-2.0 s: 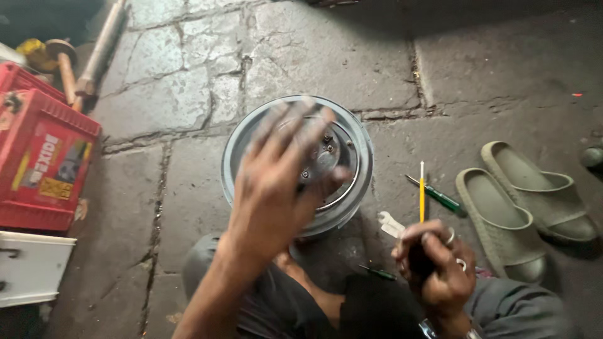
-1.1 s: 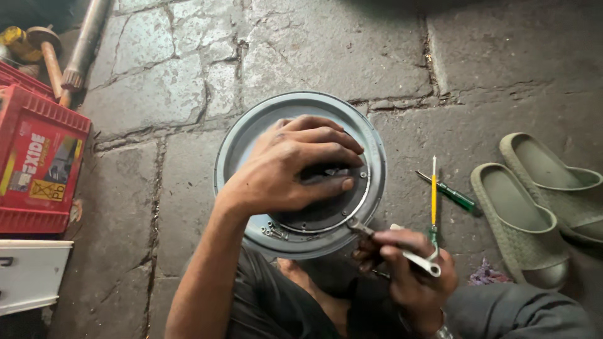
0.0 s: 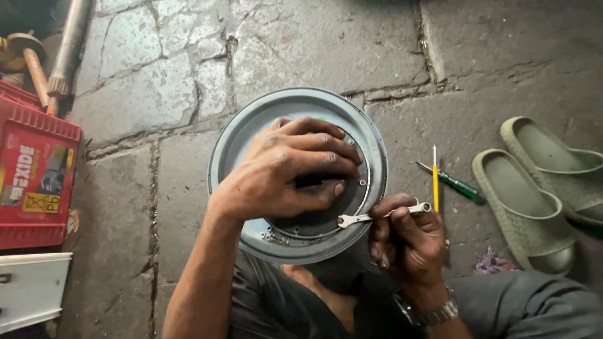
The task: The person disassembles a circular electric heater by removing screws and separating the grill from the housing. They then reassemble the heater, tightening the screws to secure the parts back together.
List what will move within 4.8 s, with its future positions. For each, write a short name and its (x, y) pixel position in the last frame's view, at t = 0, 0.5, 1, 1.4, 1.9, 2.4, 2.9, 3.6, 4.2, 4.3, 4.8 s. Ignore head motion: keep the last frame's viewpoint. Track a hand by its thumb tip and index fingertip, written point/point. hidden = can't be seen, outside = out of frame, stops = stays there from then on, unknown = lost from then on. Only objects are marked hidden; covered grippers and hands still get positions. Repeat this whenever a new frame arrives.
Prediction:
round metal heater with chrome grill: (313, 184) (312, 184) (312, 185) (312, 185) (305, 187) stops
small silver combination wrench: (384, 214) (386, 253) (388, 227) (435, 240) (358, 215) (356, 206) (352, 210) (355, 214) (369, 199) (356, 213) (368, 219)
right hand: (404, 211)/(380, 217) (375, 245)/(374, 229) (406, 231)/(395, 231) (432, 245)/(409, 262) (340, 226)/(349, 208) (340, 223)/(351, 205) (335, 224)/(350, 209) (338, 230)/(345, 208) (341, 224)/(361, 204) (340, 229)/(358, 206) (352, 228)/(342, 210)

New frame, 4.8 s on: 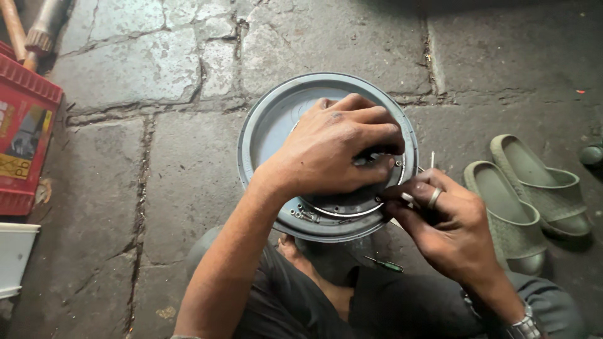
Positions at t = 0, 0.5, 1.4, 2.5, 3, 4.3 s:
round metal heater with chrome grill: (348, 165) (349, 166) (364, 169) (388, 179) (396, 182) (352, 147)
small silver combination wrench: (410, 200) (405, 224) (426, 198) hidden hidden (393, 256)
short green screwdriver: (386, 265) (386, 265) (386, 265) (386, 265) (386, 265) (410, 91)
left hand: (383, 170)/(392, 152) (381, 173)/(391, 155) (380, 208)/(400, 127) (392, 250)/(410, 217) (400, 246)/(426, 219) (332, 115)/(307, 102)
right hand: (391, 208)/(385, 190) (389, 226)/(382, 196) (414, 199)/(409, 175) (425, 216)/(430, 191) (397, 248)/(402, 237) (412, 90)/(431, 37)

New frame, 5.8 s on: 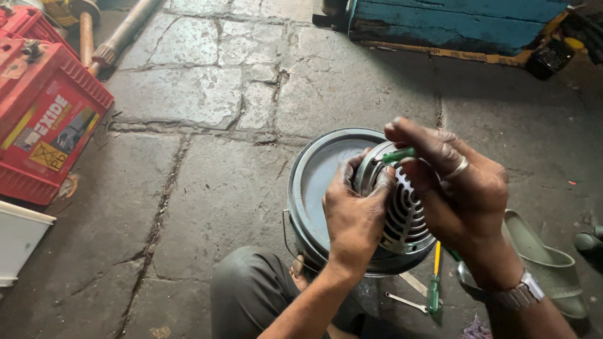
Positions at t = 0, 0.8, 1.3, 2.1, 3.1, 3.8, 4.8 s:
short green screwdriver: (398, 155) (400, 158) (401, 158) (398, 157) (265, 147) stops
left hand: (391, 169)/(376, 157) (394, 170)/(380, 161) (392, 171)/(378, 166) (392, 170)/(379, 166) (385, 174)/(374, 164) (365, 170)/(366, 158) (355, 184)/(378, 158)
right hand: (398, 169)/(403, 132) (408, 160)/(411, 123) (403, 163)/(414, 127) (402, 160)/(412, 129) (386, 177)/(373, 158) (389, 197)/(394, 160) (395, 181)/(387, 164)

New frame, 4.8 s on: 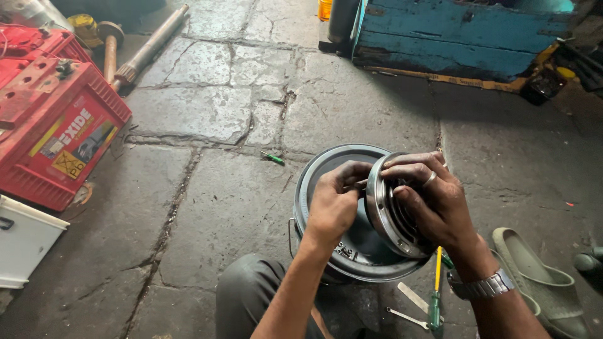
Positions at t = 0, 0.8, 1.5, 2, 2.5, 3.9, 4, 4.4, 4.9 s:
round metal heater with chrome grill: (400, 205) (401, 206) (401, 205) (396, 191) (428, 172) (412, 215) (414, 216) (541, 221) (521, 264)
left hand: (357, 194)/(378, 170) (355, 190)/(372, 166) (359, 188)/(375, 173) (328, 186)/(346, 172) (348, 210)/(362, 182) (351, 179)/(354, 174) (350, 176)/(355, 168) (387, 202)/(394, 181) (395, 226)/(402, 203)
right hand: (393, 189)/(386, 174) (394, 188)/(385, 175) (396, 188)/(387, 176) (381, 238)/(384, 167) (433, 179)/(444, 148) (438, 167)/(425, 186) (441, 169)/(428, 187) (539, 209)/(518, 213) (553, 260)/(524, 255)

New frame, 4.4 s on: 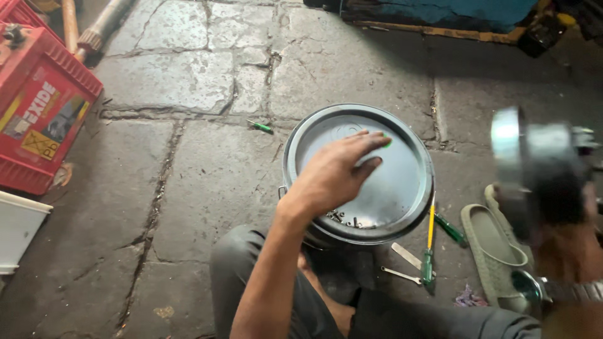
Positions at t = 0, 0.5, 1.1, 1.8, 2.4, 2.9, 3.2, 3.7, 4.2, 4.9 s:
round metal heater with chrome grill: (537, 174) (513, 218) (446, 137) (378, 167) (360, 152) stops
small silver combination wrench: (401, 274) (401, 274) (401, 274) (401, 274) (401, 274) hidden hidden hidden hidden (411, 265)
short green screwdriver: (261, 126) (261, 126) (261, 126) (261, 126) (261, 126) (261, 126) (261, 126) (261, 126) (254, 132) (208, 137)
left hand: (379, 163)/(387, 140) (388, 187)/(395, 162) (249, 121)/(255, 116) (352, 134)/(356, 129) (276, 130)/(282, 117) (277, 139)/(275, 131) (276, 147)/(280, 127) (280, 136)/(286, 117) (271, 137)/(280, 123) (219, 102)/(226, 97)
right hand: (536, 162)/(514, 168) (548, 212)/(519, 209) (502, 115)/(496, 112) (381, 263)/(377, 244) (410, 266)/(426, 260) (415, 257)/(424, 250) (399, 275)/(394, 263) (397, 273)/(394, 264) (387, 269)/(391, 253) (406, 267)/(406, 260)

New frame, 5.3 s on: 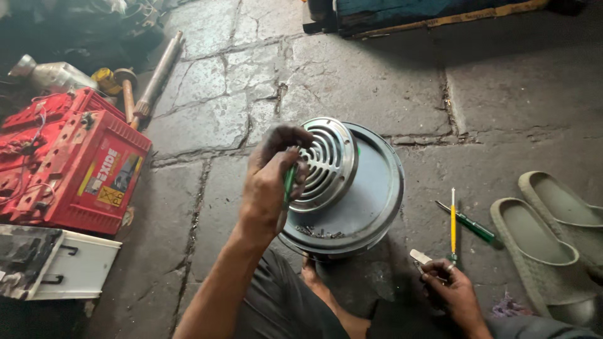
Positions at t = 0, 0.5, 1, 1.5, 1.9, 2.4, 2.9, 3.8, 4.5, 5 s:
round metal heater with chrome grill: (318, 165) (313, 161) (316, 167) (327, 180) (328, 178) (333, 180) (331, 180) (337, 180) (346, 178) (345, 182)
small silver combination wrench: (429, 273) (424, 266) (441, 252) (392, 163) (392, 185) (370, 217) (385, 209) (383, 216) (391, 225) (393, 221)
left hand: (295, 149)/(307, 139) (342, 166)/(347, 121) (296, 131)/(304, 126) (307, 125)/(300, 122) (322, 174)/(340, 155) (339, 201)/(347, 155) (341, 221)/(357, 149) (333, 210)/(357, 163) (332, 210)/(364, 164) (349, 223)/(385, 156)
right hand: (424, 275)/(423, 268) (428, 271)/(423, 259) (449, 254)/(440, 238) (400, 165)/(398, 162) (396, 188)/(392, 187) (375, 219)/(372, 214) (391, 213)/(386, 208) (385, 227)/(384, 215) (421, 246)/(386, 212) (411, 241)/(391, 209)

